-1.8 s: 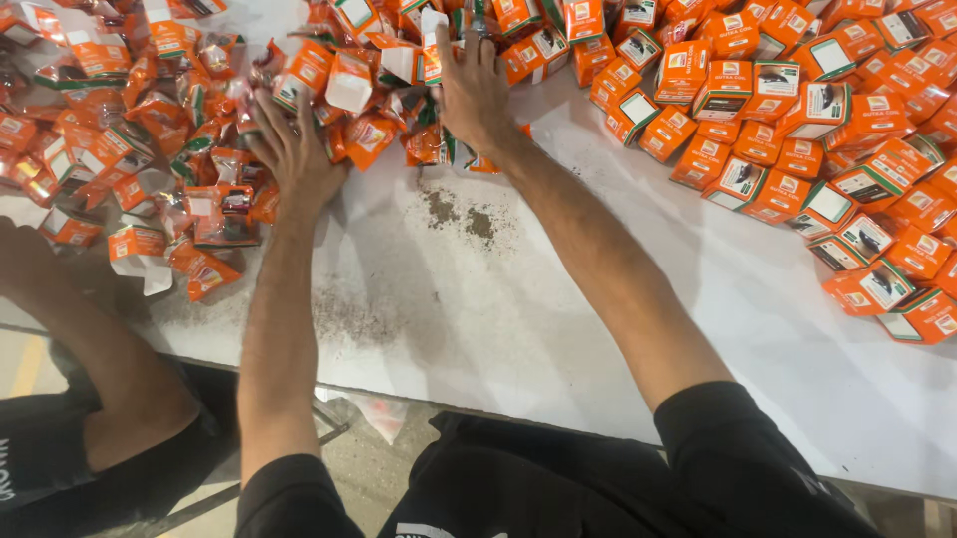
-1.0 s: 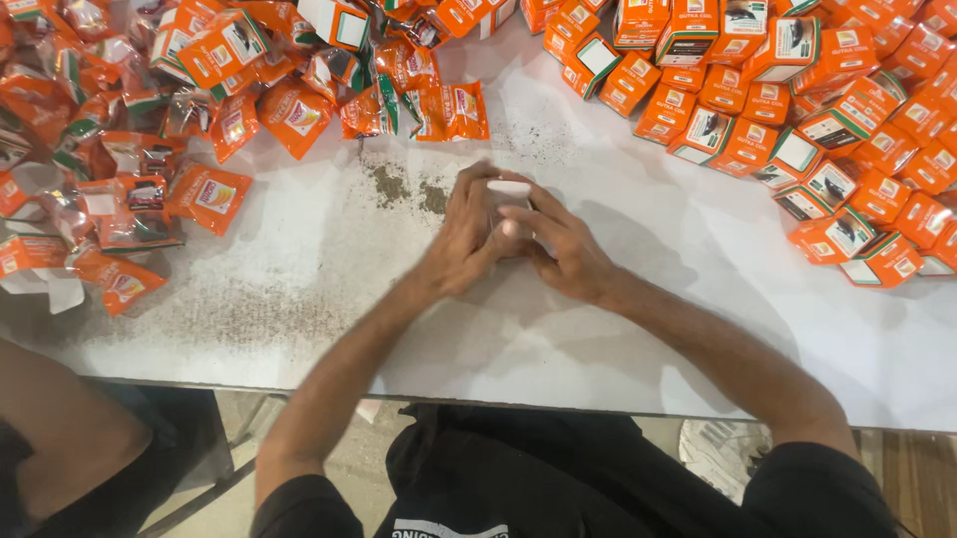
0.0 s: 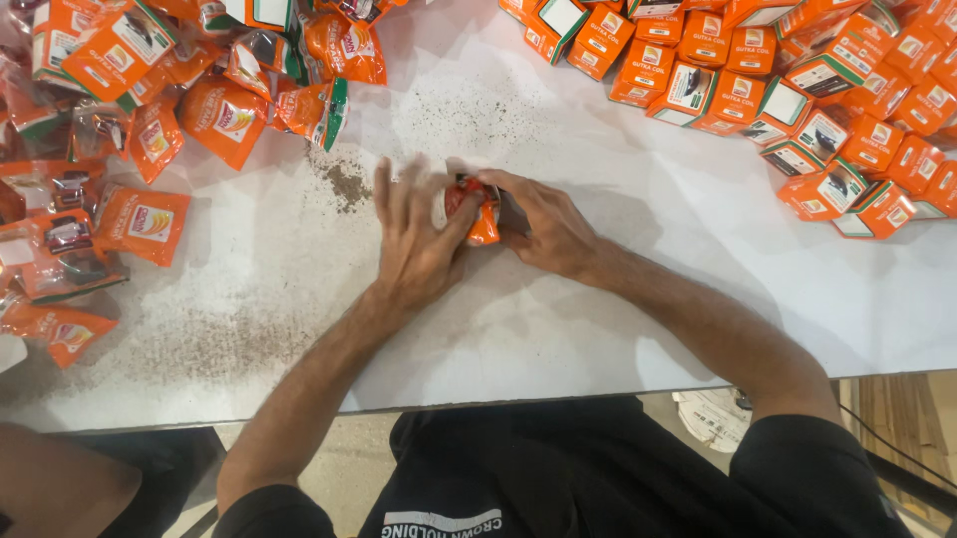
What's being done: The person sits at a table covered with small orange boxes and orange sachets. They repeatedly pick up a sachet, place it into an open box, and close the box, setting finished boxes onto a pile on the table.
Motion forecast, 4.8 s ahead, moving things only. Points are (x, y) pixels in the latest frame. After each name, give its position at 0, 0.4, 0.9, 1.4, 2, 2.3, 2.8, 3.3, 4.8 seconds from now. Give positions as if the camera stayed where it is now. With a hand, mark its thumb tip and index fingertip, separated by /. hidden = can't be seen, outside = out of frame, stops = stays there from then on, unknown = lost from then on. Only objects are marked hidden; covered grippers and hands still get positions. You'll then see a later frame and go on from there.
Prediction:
small orange box: (481, 212) (472, 200) (465, 196) (477, 203) (473, 199) (650, 4) (655, 15) stops
small orange box: hidden hidden hidden hidden hidden hidden (490, 168) (501, 205) (466, 202)
orange sachet: (313, 111) (313, 111) (313, 111) (313, 111) (313, 111) (313, 111) (310, 97) (457, 198) hidden
left hand: (471, 222)/(469, 193) (464, 197)/(447, 161) (447, 205)/(460, 187) (474, 229)/(476, 196) (474, 241)/(473, 209) unknown
right hand: (493, 230)/(484, 175) (488, 232)/(504, 173) (491, 224)/(469, 178) (493, 227)/(499, 196) (491, 228)/(484, 175) (546, 122)/(618, 52) (494, 200)/(505, 139) (500, 219)/(490, 172) (475, 228)/(476, 195)

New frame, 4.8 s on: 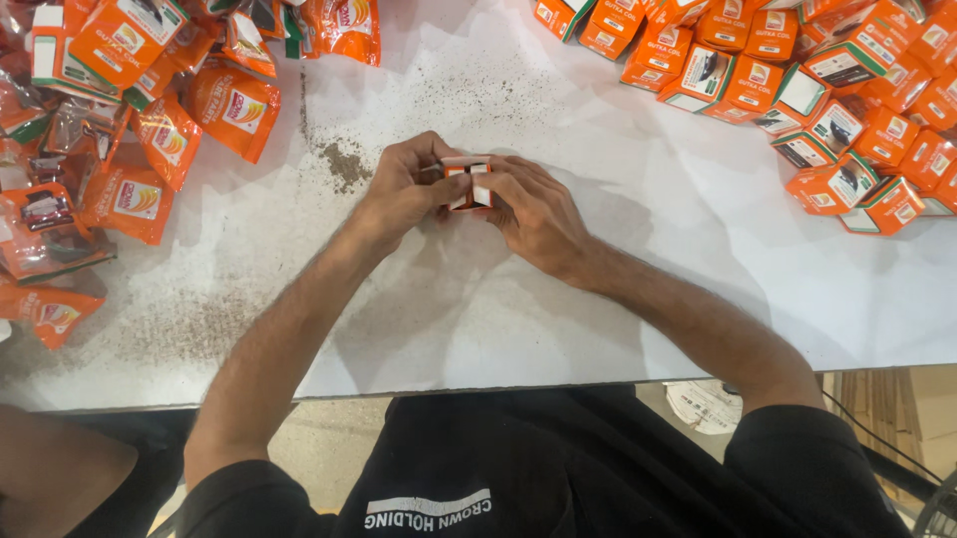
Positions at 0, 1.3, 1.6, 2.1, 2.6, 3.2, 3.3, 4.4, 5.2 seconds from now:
small orange box: (467, 185) (575, 63) stops
small orange box: hidden hidden (476, 158) (473, 177) (467, 182) (456, 175) (459, 177) (476, 191) (534, 31)
orange sachet: (342, 28) (342, 28) (356, 24) (442, 219) (473, 183) (454, 182) (457, 183) hidden hidden
left hand: (471, 178)/(468, 171) (336, 9)/outside (385, 71)/(374, 14) (432, 210)/(416, 205) (462, 180)/(457, 165) (433, 176)/(445, 167) (432, 174)/(441, 166) (475, 217)/(466, 206) (353, 150)/(337, 139)
right hand: (475, 212)/(478, 178) (477, 160)/(534, 69) (473, 190)/(481, 124) (479, 211)/(480, 158) (480, 214)/(480, 156) (473, 214)/(463, 168) (474, 215)/(463, 170) (484, 213)/(485, 168) (418, 181)/(389, 135)

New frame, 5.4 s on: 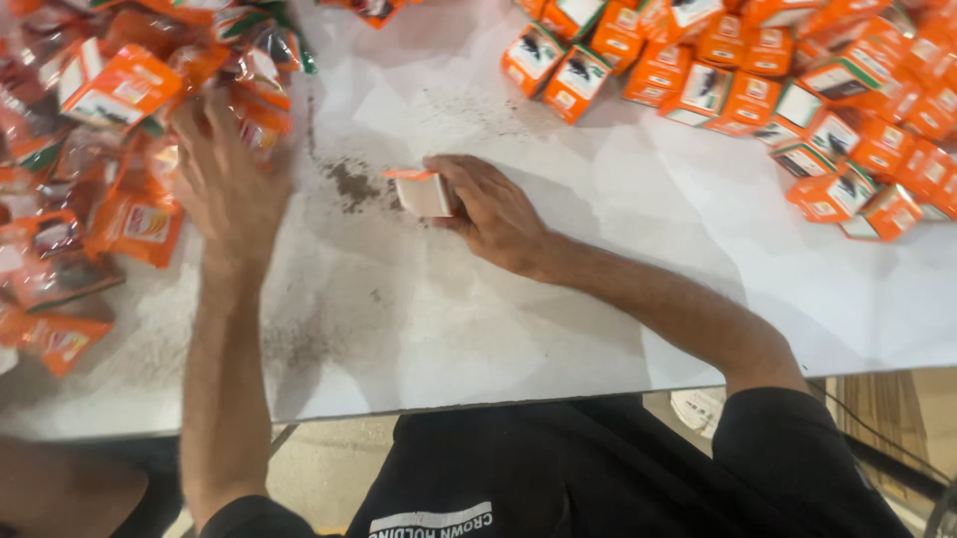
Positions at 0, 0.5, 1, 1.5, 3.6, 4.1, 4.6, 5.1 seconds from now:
small orange box: (422, 193) (445, 209) (456, 212) (448, 205) hidden hidden hidden hidden
small orange box: hidden hidden hidden hidden hidden (461, 183) (487, 204) (468, 204)
orange sachet: (257, 131) (343, 215) (451, 209) (445, 198) hidden hidden hidden hidden
orange sachet: (272, 55) (272, 55) (272, 55) (272, 55) (281, 31) (276, 38) (469, 193) (474, 209)
left hand: (285, 150)/(252, 122) (367, 227)/(355, 199) (436, 236)/(450, 215) (452, 198)/(448, 178) (378, 71)/(304, 14) (308, 95)/(302, 33) (451, 233)/(453, 224) (462, 204)/(455, 192)
right hand: (434, 220)/(424, 161) (456, 244)/(458, 187) (459, 241)/(460, 185) (466, 239)/(465, 179) (464, 172)/(486, 79) (465, 214)/(467, 150) (475, 232)/(473, 177) (474, 236)/(468, 177)

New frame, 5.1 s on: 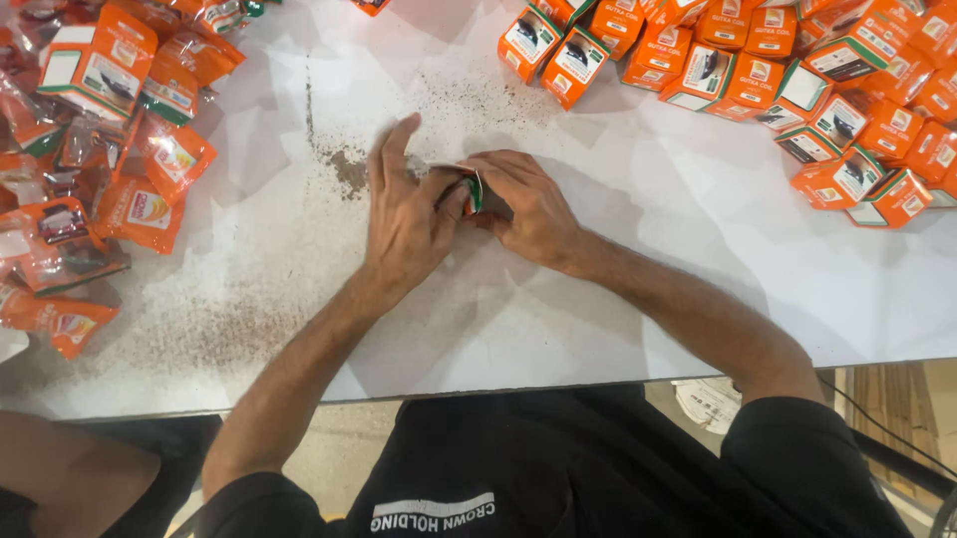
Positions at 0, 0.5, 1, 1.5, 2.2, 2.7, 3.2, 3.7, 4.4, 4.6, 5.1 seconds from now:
small orange box: (468, 193) (446, 173) (449, 185) (463, 190) (471, 196) (485, 138) (607, 23) stops
small orange box: hidden hidden hidden hidden hidden hidden (384, 7) (464, 170) (475, 177) (473, 183) (452, 170)
orange sachet: hidden hidden hidden hidden hidden hidden hidden (398, 12) (465, 194) (462, 185) (458, 175)
left hand: (461, 192)/(454, 179) (449, 167)/(438, 167) (449, 184)/(449, 166) (463, 207)/(455, 196) (468, 207)/(462, 202) (431, 176)/(428, 135) (443, 51)/outside (371, 28)/outside (463, 202)/(462, 199) (462, 196)/(465, 177) (446, 167)/(438, 148)
right hand: (474, 224)/(468, 165) (471, 230)/(463, 167) (469, 217)/(473, 197) (471, 214)/(497, 183) (472, 217)/(468, 157) (491, 158)/(511, 91) (466, 149)/(506, 57) (466, 202)/(475, 122) (474, 208)/(463, 154) (477, 213)/(463, 153) (467, 210)/(475, 141)

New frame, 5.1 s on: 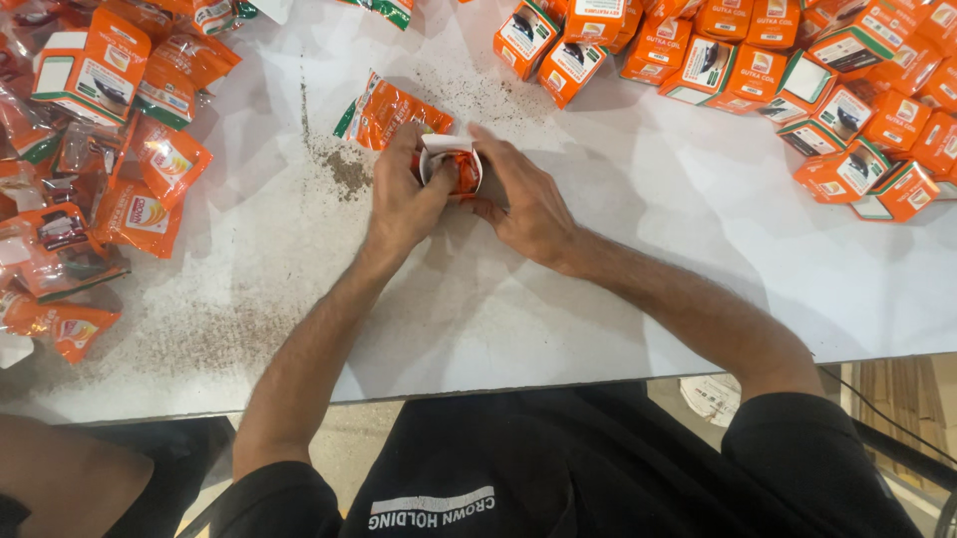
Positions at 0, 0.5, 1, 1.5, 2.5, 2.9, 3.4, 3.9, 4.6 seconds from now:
small orange box: (450, 167) (451, 170) (464, 171) (461, 177) (558, 33) (522, 101) stops
small orange box: hidden hidden hidden hidden hidden (472, 148) (462, 191) (458, 197) (444, 188)
orange sachet: (392, 115) (392, 115) (392, 115) (392, 115) (392, 115) (377, 82) (414, 222) (448, 193) (442, 189)
left hand: (445, 165)/(436, 146) (445, 165)/(440, 167) (459, 197)/(454, 174) (458, 199)/(444, 203) unknown
right hand: (466, 208)/(473, 138) (471, 199)/(464, 163) (472, 198)/(483, 163) (469, 203)/(471, 140) (540, 75)/(550, 29) (459, 197)/(477, 109) (464, 221)/(468, 161) (475, 220)/(468, 163) (466, 222)/(456, 181)

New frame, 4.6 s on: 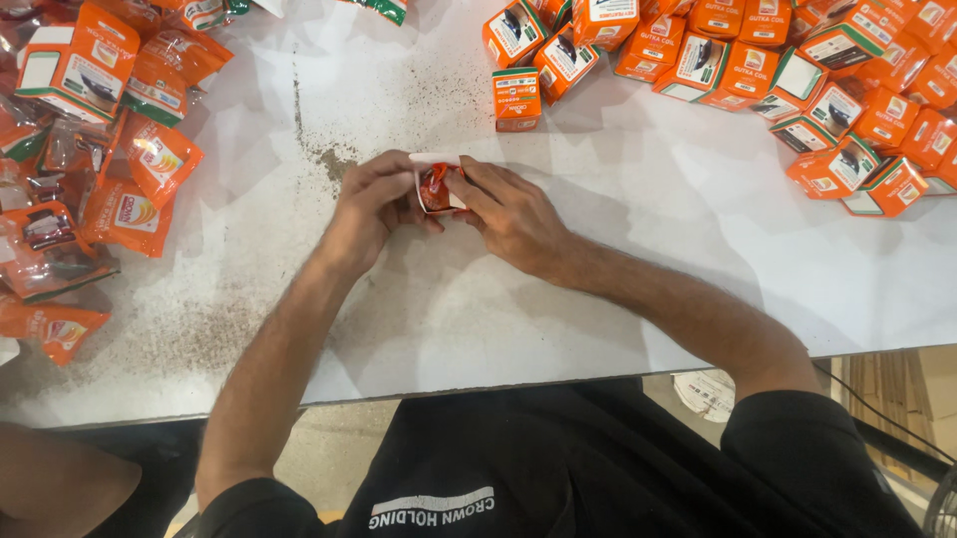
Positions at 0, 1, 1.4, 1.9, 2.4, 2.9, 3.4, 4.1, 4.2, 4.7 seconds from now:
small orange box: (565, 63) (565, 63) (565, 63) (626, 46) (641, 27) stops
small orange box: (513, 33) (513, 33) (513, 33) (562, 23) outside stops
small orange box: (516, 99) (516, 99) (516, 99) (592, 70) (580, 51) stops
small orange box: (440, 185) (451, 195) (447, 174) (533, 126) (623, 76) stops
small orange box: hidden hidden hidden outside outside (479, 143) (516, 154) (474, 140) (475, 140) (457, 146)
orange sachet: (378, 7) (378, 7) (378, 7) (378, 7) (378, 7) outside (467, 171) (467, 151) (470, 147) (461, 148)
left hand: (407, 183)/(430, 177) (454, 218)/(445, 205) (436, 182)/(433, 167) (605, 90)/(576, 11) outside outside (454, 165)/(445, 149) (476, 157)/(469, 144) (469, 144)/(455, 126) (458, 145)/(451, 136)
right hand: (461, 219)/(451, 178) (471, 221)/(475, 178) (459, 221)/(459, 173) (539, 172)/(547, 121) (530, 193)/(541, 155) (469, 168)/(479, 106) (492, 173)/(485, 127) (488, 181)/(479, 128) (488, 185)/(478, 128) (468, 186)/(479, 122)

